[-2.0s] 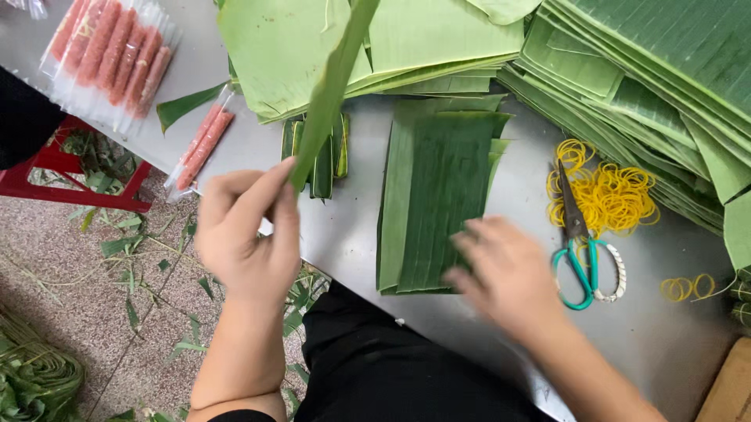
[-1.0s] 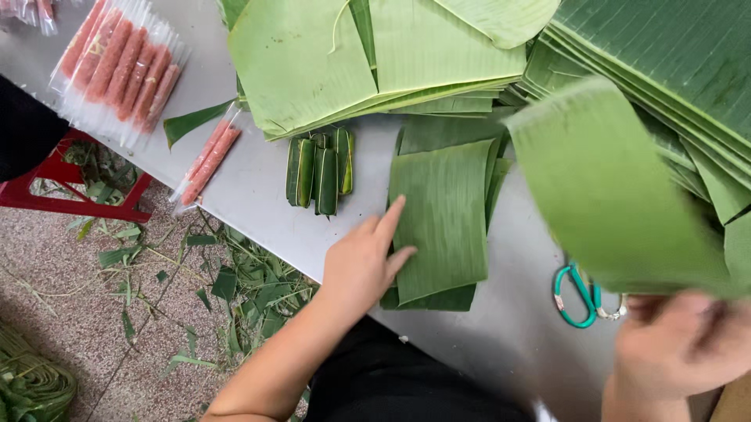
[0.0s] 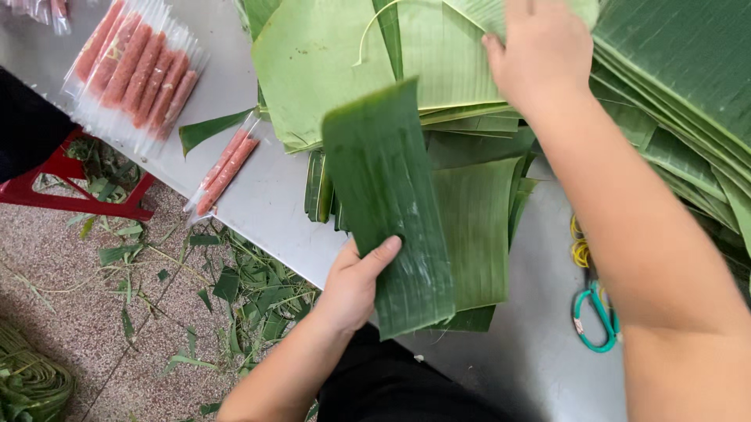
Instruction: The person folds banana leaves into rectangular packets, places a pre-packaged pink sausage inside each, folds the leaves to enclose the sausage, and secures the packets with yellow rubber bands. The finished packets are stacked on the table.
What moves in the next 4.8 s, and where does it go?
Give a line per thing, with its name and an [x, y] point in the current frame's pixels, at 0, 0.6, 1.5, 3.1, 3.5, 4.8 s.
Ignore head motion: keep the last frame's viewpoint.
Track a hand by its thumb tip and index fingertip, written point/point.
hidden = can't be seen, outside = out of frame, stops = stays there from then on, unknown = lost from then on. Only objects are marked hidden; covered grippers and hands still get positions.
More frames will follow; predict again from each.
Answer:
dark green banana leaf piece: [387, 209] [429, 137] [269, 123] [251, 184] [103, 283] [456, 313]
pale green banana leaf piece: [516, 16] [482, 221] [320, 159] [283, 231] [69, 288] [458, 312]
left hand: [392, 240]/[405, 225] [438, 224]/[447, 210] [349, 176]/[361, 178] [319, 218]/[333, 209] [129, 278]/[110, 235] [437, 314]/[435, 297]
right hand: [493, 34]/[507, 19] [509, 268]/[528, 214] [626, 396]/[610, 348] [502, 288]/[496, 287] [424, 340]/[413, 294] [468, 311]/[459, 293]

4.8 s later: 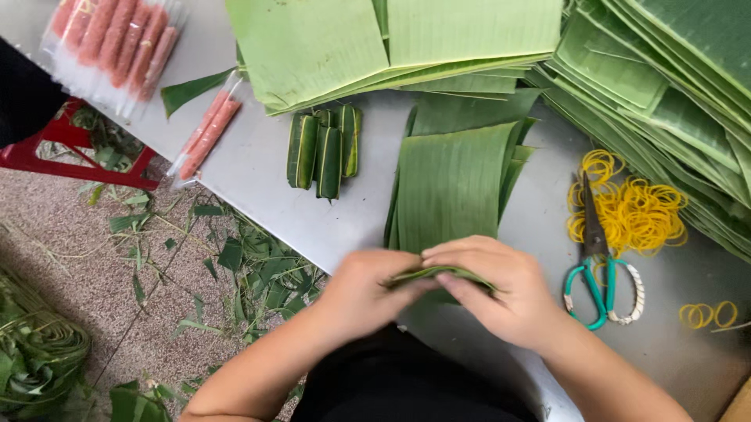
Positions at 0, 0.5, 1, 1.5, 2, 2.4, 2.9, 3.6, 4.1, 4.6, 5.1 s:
green banana leaf wrapper: [451, 193] [451, 193] [451, 193] [451, 193] [451, 193] [451, 193] [451, 193] [455, 197] [450, 200] [454, 209] [456, 207]
dark green banana leaf piece: [440, 278] [478, 198] [480, 198] [480, 198] [480, 198] [485, 194] [482, 182] hidden hidden hidden hidden
pale green banana leaf piece: [440, 275] [436, 212] [436, 215] [436, 215] [436, 215] [439, 210] [438, 203] [434, 227] hidden hidden hidden
pink sausage in clear wrapper: [210, 140] [220, 140] [418, 239] [439, 240] [446, 247] [446, 235] hidden hidden hidden hidden hidden
left hand: [422, 280]/[421, 262] [233, 142]/[218, 134] [403, 233]/[410, 214] [397, 225]/[416, 239] [421, 247]/[416, 245] [433, 247]/[430, 225] [429, 231]/[431, 211] [425, 291]/[435, 264] [424, 268]/[434, 249] [429, 250]/[432, 233] [433, 262]/[431, 244]
right hand: [451, 275]/[443, 257] [428, 272]/[418, 241] [469, 251]/[445, 231] [496, 238]/[483, 262] [459, 250]/[472, 252] [455, 252]/[451, 230] [454, 231]/[453, 206] [450, 246]/[444, 218] [406, 268]/[408, 257] [450, 248]/[457, 236] [448, 262]/[448, 237]

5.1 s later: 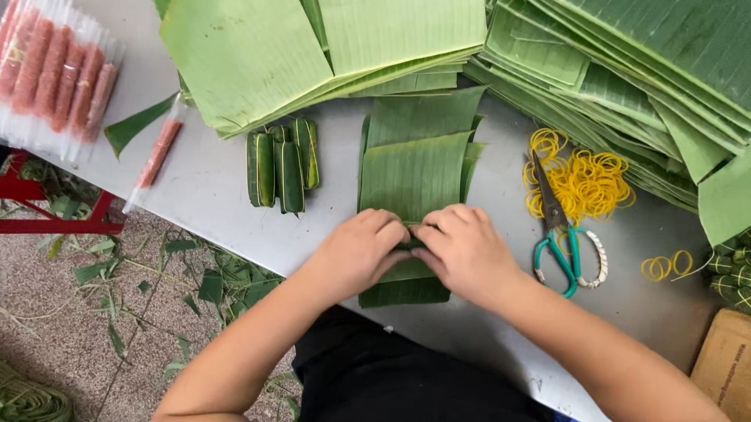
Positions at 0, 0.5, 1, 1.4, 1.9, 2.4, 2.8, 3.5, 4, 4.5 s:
green banana leaf wrapper: [412, 199] [417, 185] [414, 166] [409, 248] [411, 241] [430, 282] [423, 269] [422, 289] [453, 276] [449, 298]
left hand: [405, 257]/[400, 240] [403, 231]/[406, 214] [401, 194]/[399, 156] [427, 278]/[429, 237] [427, 259]/[414, 211] [419, 325]/[425, 208] [429, 301]/[426, 227] [419, 287]/[438, 284] [424, 317]/[454, 252] [452, 339]/[439, 252]
right hand: [419, 255]/[415, 231] [423, 233]/[420, 204] [420, 193]/[420, 159] [440, 262]/[428, 201] [418, 303]/[409, 255] [433, 314]/[426, 249] [433, 306]/[423, 243] [416, 302]/[419, 272] [462, 267]/[458, 256] [520, 209]/[517, 208]

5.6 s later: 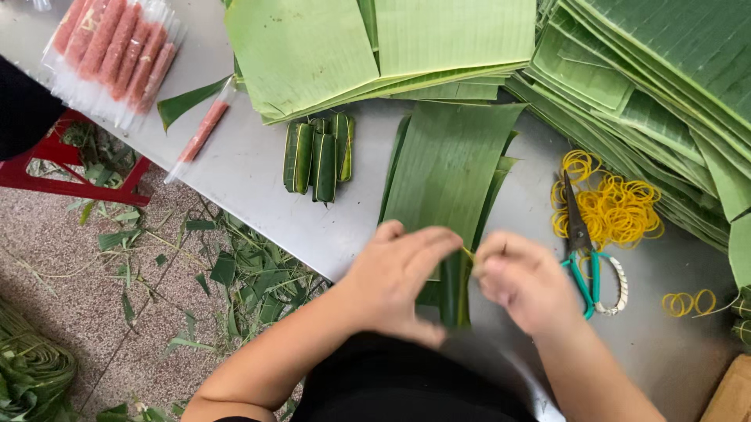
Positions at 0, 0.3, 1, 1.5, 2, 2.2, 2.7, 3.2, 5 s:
green banana leaf wrapper: [455, 287] [438, 256] [438, 281] [437, 291] [263, 182] [276, 171] [266, 162] stops
large split pale banana leaf: [378, 45] [378, 45] [378, 45] [378, 45] [378, 45] [384, 47] [457, 90] [470, 134] [115, 171]
yellow rubber band: [468, 253] [429, 254] [472, 255] [465, 286] hidden hidden hidden hidden hidden
left hand: [438, 328]/[445, 231] [434, 306]/[433, 215] [454, 311]/[415, 242] [434, 346]/[451, 234] [288, 216]/[249, 153] [276, 201]/[266, 155] [329, 188]/[372, 145] [419, 213]/[425, 183] [106, 174]/[104, 130]
right hand: [472, 279]/[468, 282] [449, 311]/[466, 311] [458, 278]/[447, 230] [466, 271]/[445, 256] [403, 103]/[411, 62] [397, 102]/[403, 38] [501, 94]/[490, 57] [504, 242]/[486, 225] [427, 279]/[420, 255]

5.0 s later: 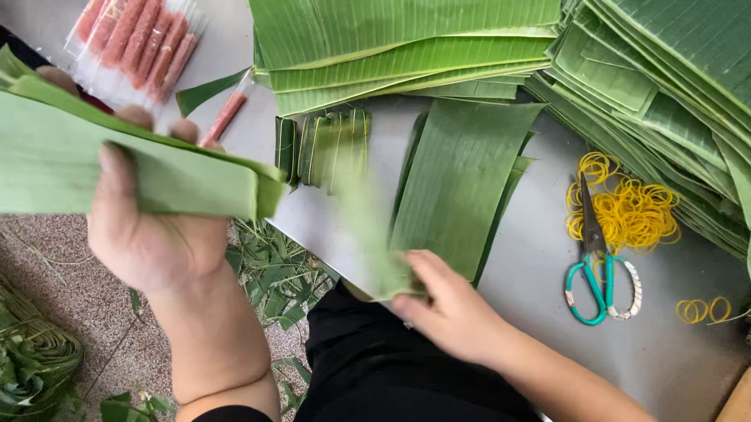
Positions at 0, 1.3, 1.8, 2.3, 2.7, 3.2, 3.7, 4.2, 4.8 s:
pink sausage in clear wrapper: [223, 120] [223, 120] [218, 120] [382, 222] [441, 234] [439, 232] hidden hidden hidden
large split pale banana leaf: [135, 158] [432, 275] [452, 203] [449, 213] [449, 213] [448, 212] [453, 208] [452, 192] [449, 208]
green banana leaf wrapper: [455, 193] [455, 193] [455, 193] [455, 193] [455, 193] [455, 193] [455, 193] [463, 184] [464, 167]
left hand: [127, 161]/[126, 118] [425, 283]/[418, 275] [227, 123]/[214, 102] [380, 234]/[381, 216] [409, 227]/[410, 232] [413, 258]/[421, 228] [429, 236]/[432, 215] [414, 291]/[425, 268] [434, 226]/[438, 213]
right hand: [434, 277]/[427, 253] [446, 262]/[440, 249] [425, 252]/[413, 227] [442, 249]/[435, 226] [471, 241]/[476, 260] [445, 265]/[450, 241] [454, 241]/[462, 219] [462, 228]/[458, 205] [451, 242]/[457, 221]

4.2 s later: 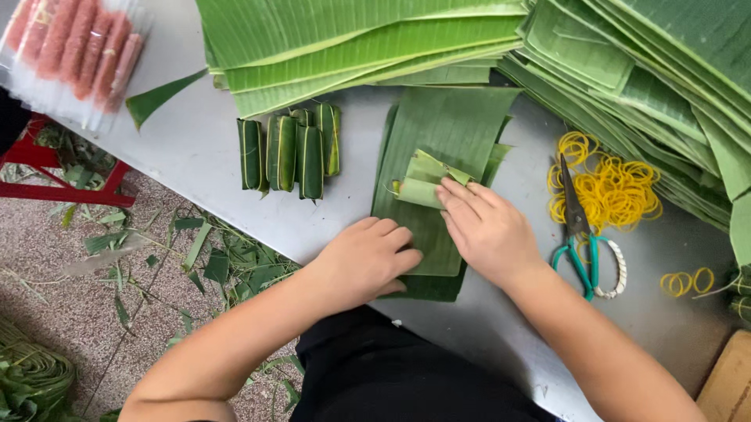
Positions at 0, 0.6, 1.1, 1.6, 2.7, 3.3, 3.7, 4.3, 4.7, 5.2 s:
large split pale banana leaf: [432, 183] [430, 200] hidden hidden hidden hidden hidden hidden hidden hidden
green banana leaf wrapper: [440, 176] [440, 158] [435, 156] [439, 144] [428, 197] [424, 232] [440, 268] [439, 293] [430, 269] [451, 281]
left hand: [400, 287]/[410, 264] [416, 219]/[419, 206] [413, 222]/[411, 203] [423, 188]/[418, 173] [438, 228]/[443, 179] [436, 259]/[434, 209] [427, 310]/[431, 215] [418, 291]/[449, 274] [428, 323]/[430, 240] [417, 284]/[460, 267]
right hand: [445, 219]/[439, 196] [435, 235]/[439, 213] [433, 228]/[438, 204] [439, 197]/[436, 171] [461, 215]/[464, 165] [424, 296]/[417, 237] [438, 309]/[437, 243] [427, 299]/[425, 282] [445, 283]/[444, 243] [471, 277]/[452, 265]

